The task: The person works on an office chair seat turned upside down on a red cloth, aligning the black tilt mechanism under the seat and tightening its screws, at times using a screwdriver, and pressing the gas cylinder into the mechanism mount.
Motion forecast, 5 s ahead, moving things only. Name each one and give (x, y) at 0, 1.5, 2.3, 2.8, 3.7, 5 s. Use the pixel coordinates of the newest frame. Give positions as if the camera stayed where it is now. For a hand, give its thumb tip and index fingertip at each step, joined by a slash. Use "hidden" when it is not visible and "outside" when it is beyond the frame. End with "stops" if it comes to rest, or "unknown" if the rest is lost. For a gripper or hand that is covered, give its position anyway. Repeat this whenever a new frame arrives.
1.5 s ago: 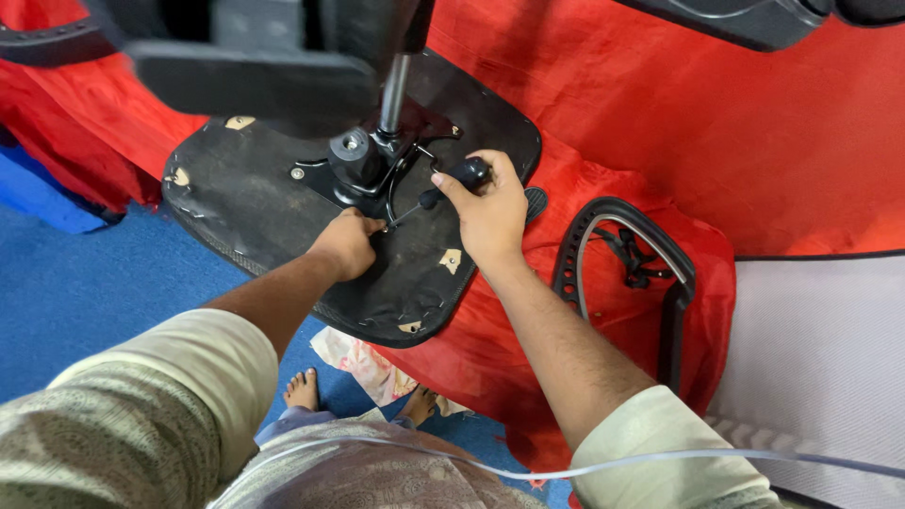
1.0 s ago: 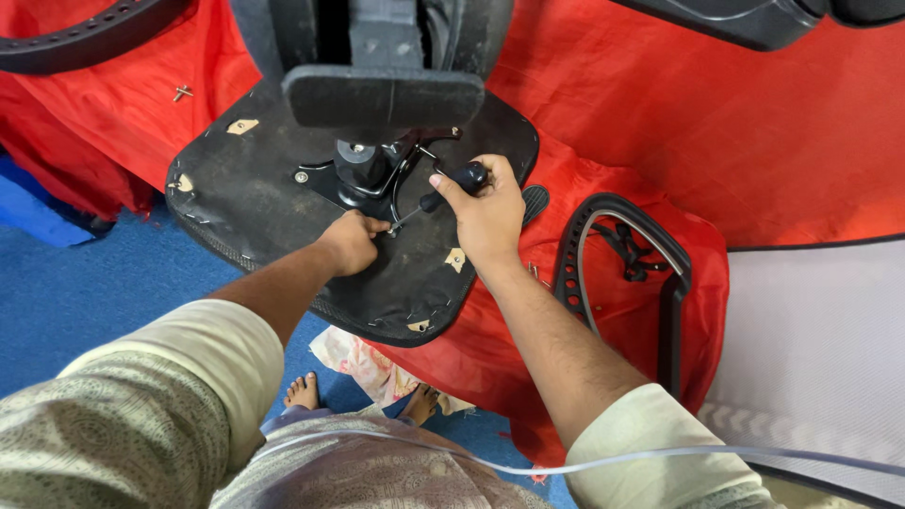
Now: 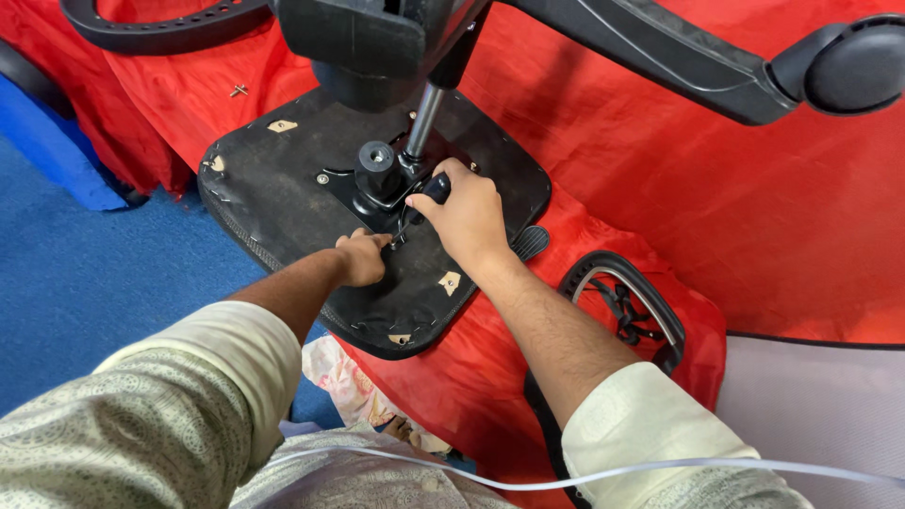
black wheeled chair base with gas cylinder: (467, 14) outside outside stops
left hand: (373, 271)/(391, 235) (487, 67)/(463, 31) (378, 221)/(394, 210) (370, 270)/(395, 245) (379, 276)/(402, 245) (375, 273)/(405, 244)
right hand: (410, 198)/(436, 188) (423, 201)/(449, 180) (426, 193)/(453, 178) (411, 191)/(437, 170) (395, 196)/(407, 179) (411, 196)/(417, 157)

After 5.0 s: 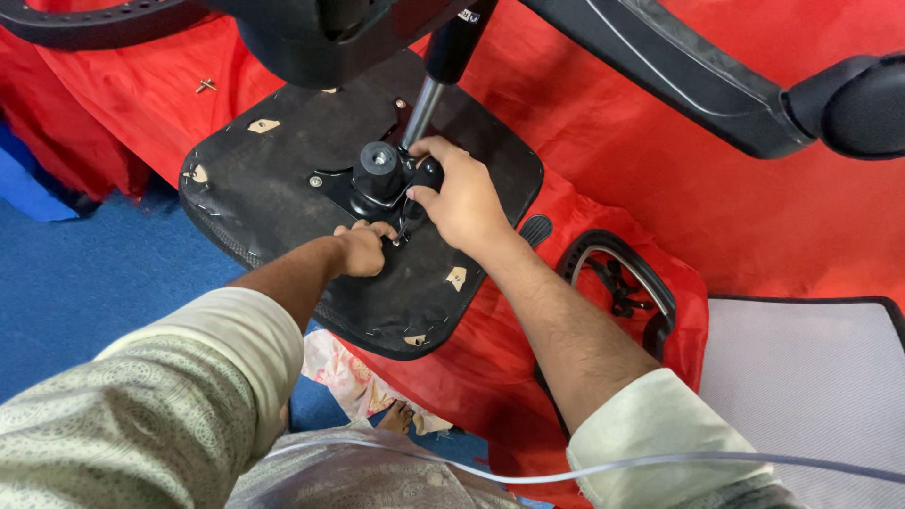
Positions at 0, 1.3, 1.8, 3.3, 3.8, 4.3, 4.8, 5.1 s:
black-handled screwdriver: (420, 182) (411, 184) (414, 184) (406, 196) (408, 197) (412, 193) (403, 193) (394, 196)
right hand: (411, 195)/(416, 153) (396, 187)/(404, 151) (394, 180)/(406, 163) (398, 211)/(391, 172) (399, 212)/(400, 162) (399, 207)/(409, 158) (382, 199)/(395, 178) (384, 212)/(379, 174)

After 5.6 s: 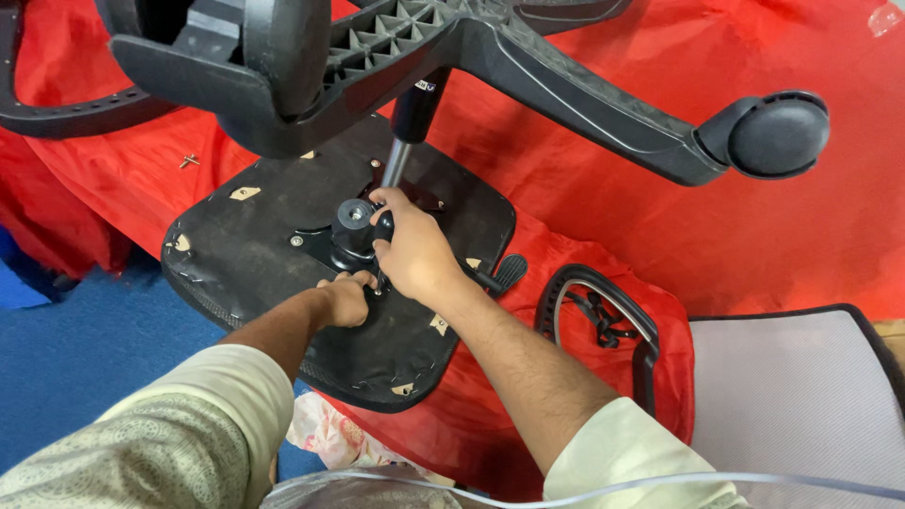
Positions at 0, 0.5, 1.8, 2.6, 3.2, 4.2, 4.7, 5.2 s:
black-handled screwdriver: (383, 232) (395, 231) (383, 229) (389, 225) (390, 224) (403, 213) (397, 223) (397, 222)
left hand: (357, 321)/(378, 281) (354, 324)/(379, 279) (392, 280)/(384, 269) (396, 260)/(400, 243) (393, 257)/(391, 245) (402, 260)/(391, 243) (407, 260)/(401, 242) (392, 263)/(384, 248)
right hand: (376, 247)/(375, 202) (378, 240)/(387, 202) (373, 241)/(375, 190) (376, 230)/(377, 194) (369, 223)/(373, 189) (392, 219)/(394, 181) (379, 224)/(380, 201) (379, 228)/(387, 202)

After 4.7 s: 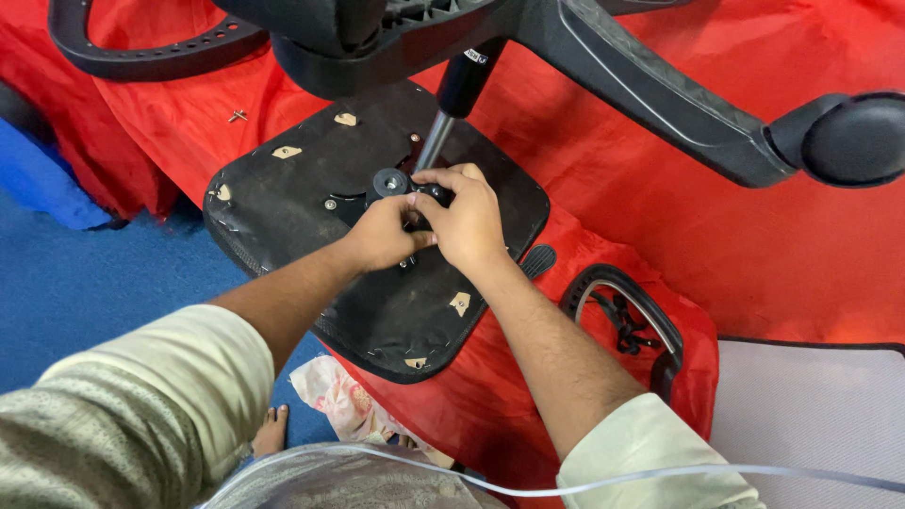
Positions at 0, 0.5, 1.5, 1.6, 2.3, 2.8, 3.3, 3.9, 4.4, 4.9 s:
left hand: (435, 240)/(432, 222) (419, 242)/(413, 226) (374, 282)/(399, 257) (376, 284)/(399, 258) (371, 289)/(401, 254) (378, 297)/(402, 258) stops
right hand: (414, 199)/(418, 175) (413, 202)/(425, 177) (428, 208)/(428, 183) (419, 203)/(424, 186) (421, 212)/(427, 181) (415, 196)/(431, 168) (406, 196)/(417, 182) (394, 195)/(404, 176) (401, 202)/(399, 170) (417, 200)/(421, 163)

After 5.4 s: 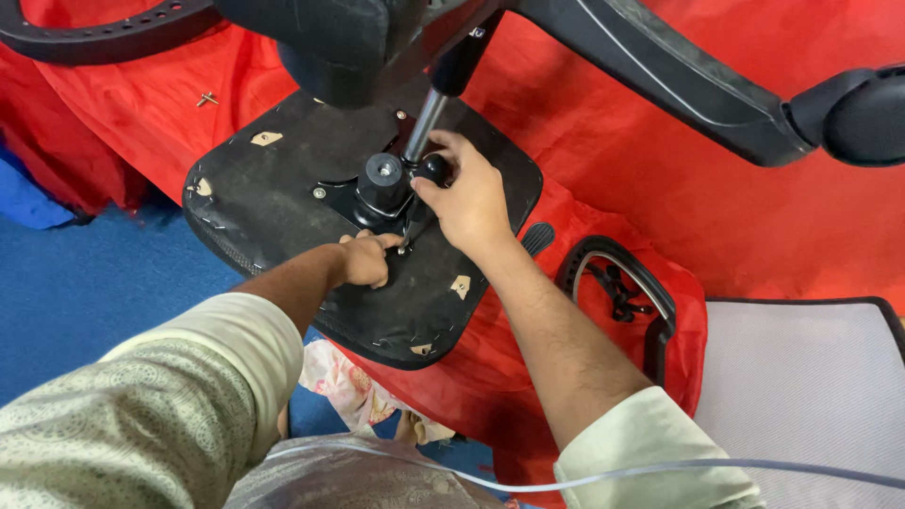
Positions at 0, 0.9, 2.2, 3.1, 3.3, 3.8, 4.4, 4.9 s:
black-handled screwdriver: (428, 178) (430, 187) (432, 195) (434, 196) (432, 196) (432, 196) (441, 193) (440, 191)
right hand: (414, 180)/(425, 138) (414, 184)/(423, 154) (422, 203)/(430, 163) (421, 200)/(428, 173) (421, 206)/(428, 164) (417, 198)/(433, 178) (426, 189)/(439, 171) (421, 189)/(433, 168)

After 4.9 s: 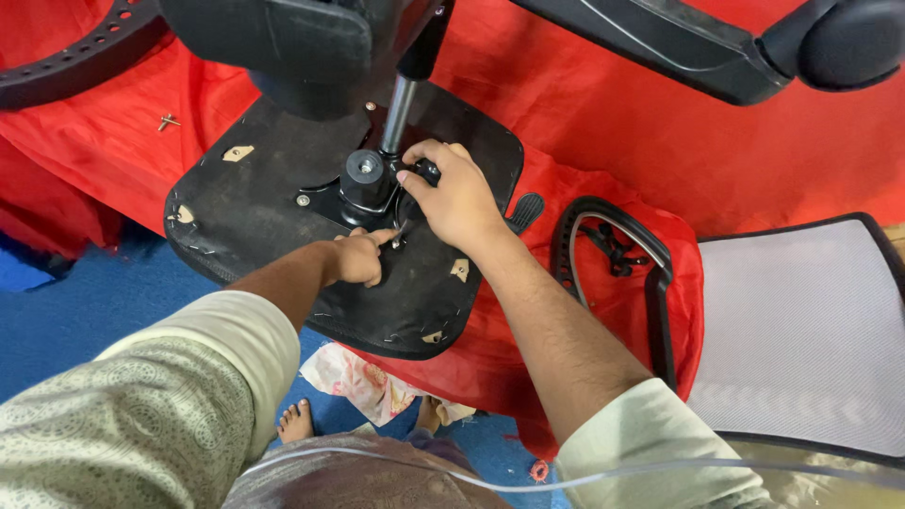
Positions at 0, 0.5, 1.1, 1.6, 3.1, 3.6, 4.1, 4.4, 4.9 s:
black-handled screwdriver: (420, 181) (417, 183) (416, 193) (406, 202) (406, 190) (412, 188) (407, 188) (412, 183) (415, 178)
left hand: (367, 284)/(394, 231) (369, 282)/(390, 239) (368, 285)/(394, 234) (371, 279)/(387, 246) (399, 240)/(401, 238) (405, 244)/(400, 240) (406, 243)/(405, 234) (399, 243)/(401, 241) (398, 223)/(399, 212)
right hand: (401, 183)/(409, 159) (398, 189)/(408, 163) (398, 198)/(405, 173) (390, 213)/(389, 177) (391, 202)/(391, 153) (404, 196)/(410, 155) (404, 199)/(412, 160) (396, 189)/(411, 157) (399, 180)/(405, 155)

